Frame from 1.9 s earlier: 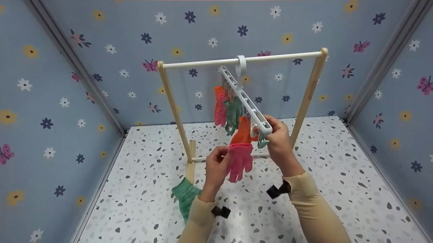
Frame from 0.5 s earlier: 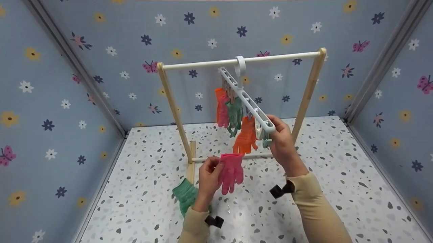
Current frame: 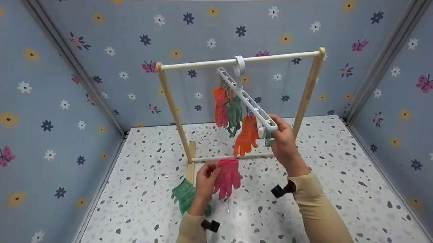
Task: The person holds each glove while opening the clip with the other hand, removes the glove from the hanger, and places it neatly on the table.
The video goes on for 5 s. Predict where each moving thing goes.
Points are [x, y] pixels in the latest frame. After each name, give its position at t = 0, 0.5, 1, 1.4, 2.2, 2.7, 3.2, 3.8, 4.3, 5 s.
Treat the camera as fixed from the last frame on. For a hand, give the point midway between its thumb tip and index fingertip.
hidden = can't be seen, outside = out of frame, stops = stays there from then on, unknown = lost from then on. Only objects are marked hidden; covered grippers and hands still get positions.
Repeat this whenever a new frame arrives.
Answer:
pink knit glove: [228, 177] [226, 180] [226, 184] [224, 187] [223, 188] [221, 190] [219, 189] [219, 190] stops
left hand: [215, 162] [213, 165] [212, 168] [211, 170] [210, 172] [209, 174] [206, 173] [206, 173] stops

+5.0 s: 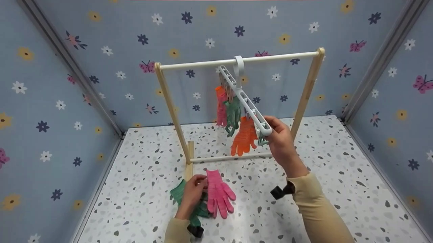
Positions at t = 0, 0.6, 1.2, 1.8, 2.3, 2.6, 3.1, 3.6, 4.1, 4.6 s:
left hand: [201, 174] [200, 175] [201, 174] [201, 172] [201, 170] [202, 167] [205, 162] [212, 154] [218, 148] [223, 144]
right hand: [255, 120] [254, 121] [254, 122] [257, 122] [259, 123] [260, 123] [262, 118] [263, 116] [259, 113] [257, 112]

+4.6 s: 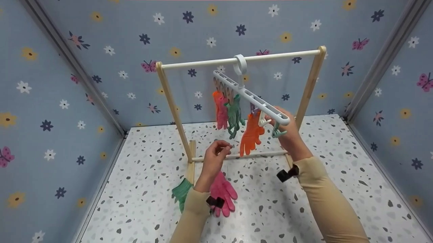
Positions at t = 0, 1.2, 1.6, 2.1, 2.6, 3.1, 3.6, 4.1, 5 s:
orange knit glove: [252, 134] [252, 134] [247, 138] [247, 139] [247, 140] [248, 141] [249, 142] stops
left hand: [224, 143] [235, 130] [237, 126] [241, 123] [241, 124] [242, 124] [243, 124] stops
right hand: [258, 111] [253, 107] [249, 108] [248, 107] [247, 106] [246, 105] [243, 107] [245, 106] [247, 103]

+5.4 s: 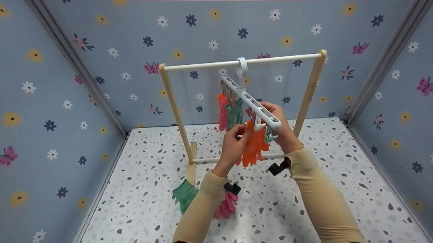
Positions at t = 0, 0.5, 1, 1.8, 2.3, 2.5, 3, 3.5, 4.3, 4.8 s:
orange knit glove: [254, 144] [254, 145] [254, 145] [250, 148] [249, 152] [249, 154] [251, 160] [251, 166] [250, 176] [248, 183]
left hand: [248, 126] [247, 127] [246, 129] [242, 133] [240, 136] [240, 138] [242, 144] [242, 149] [243, 158] [241, 164]
right hand: [248, 106] [248, 104] [249, 105] [254, 106] stops

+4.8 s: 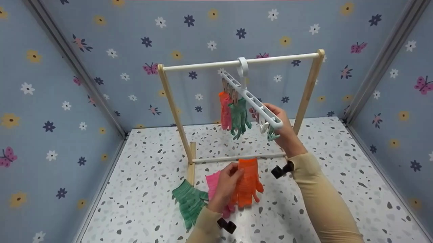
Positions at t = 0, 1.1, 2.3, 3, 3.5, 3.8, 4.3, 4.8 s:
orange knit glove: [248, 182] [248, 196] [247, 197] [247, 197] [248, 198] stops
left hand: [240, 164] [241, 173] [237, 172] [236, 173] [237, 174] [237, 174] [234, 171] [232, 168]
right hand: [254, 105] [254, 105] [256, 106] [254, 108] [249, 113] [245, 113] [240, 114] [237, 115]

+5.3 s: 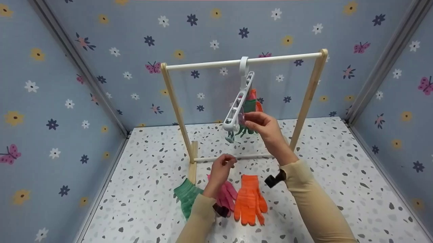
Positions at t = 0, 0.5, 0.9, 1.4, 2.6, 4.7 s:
green knit glove: [249, 111] [249, 111] [249, 111] [249, 111] [253, 117] [259, 117]
left hand: [230, 156] [228, 143] [227, 130] [224, 112] [236, 89] [239, 91]
right hand: [240, 117] [244, 121] [250, 123] [254, 121] [252, 112] [250, 103]

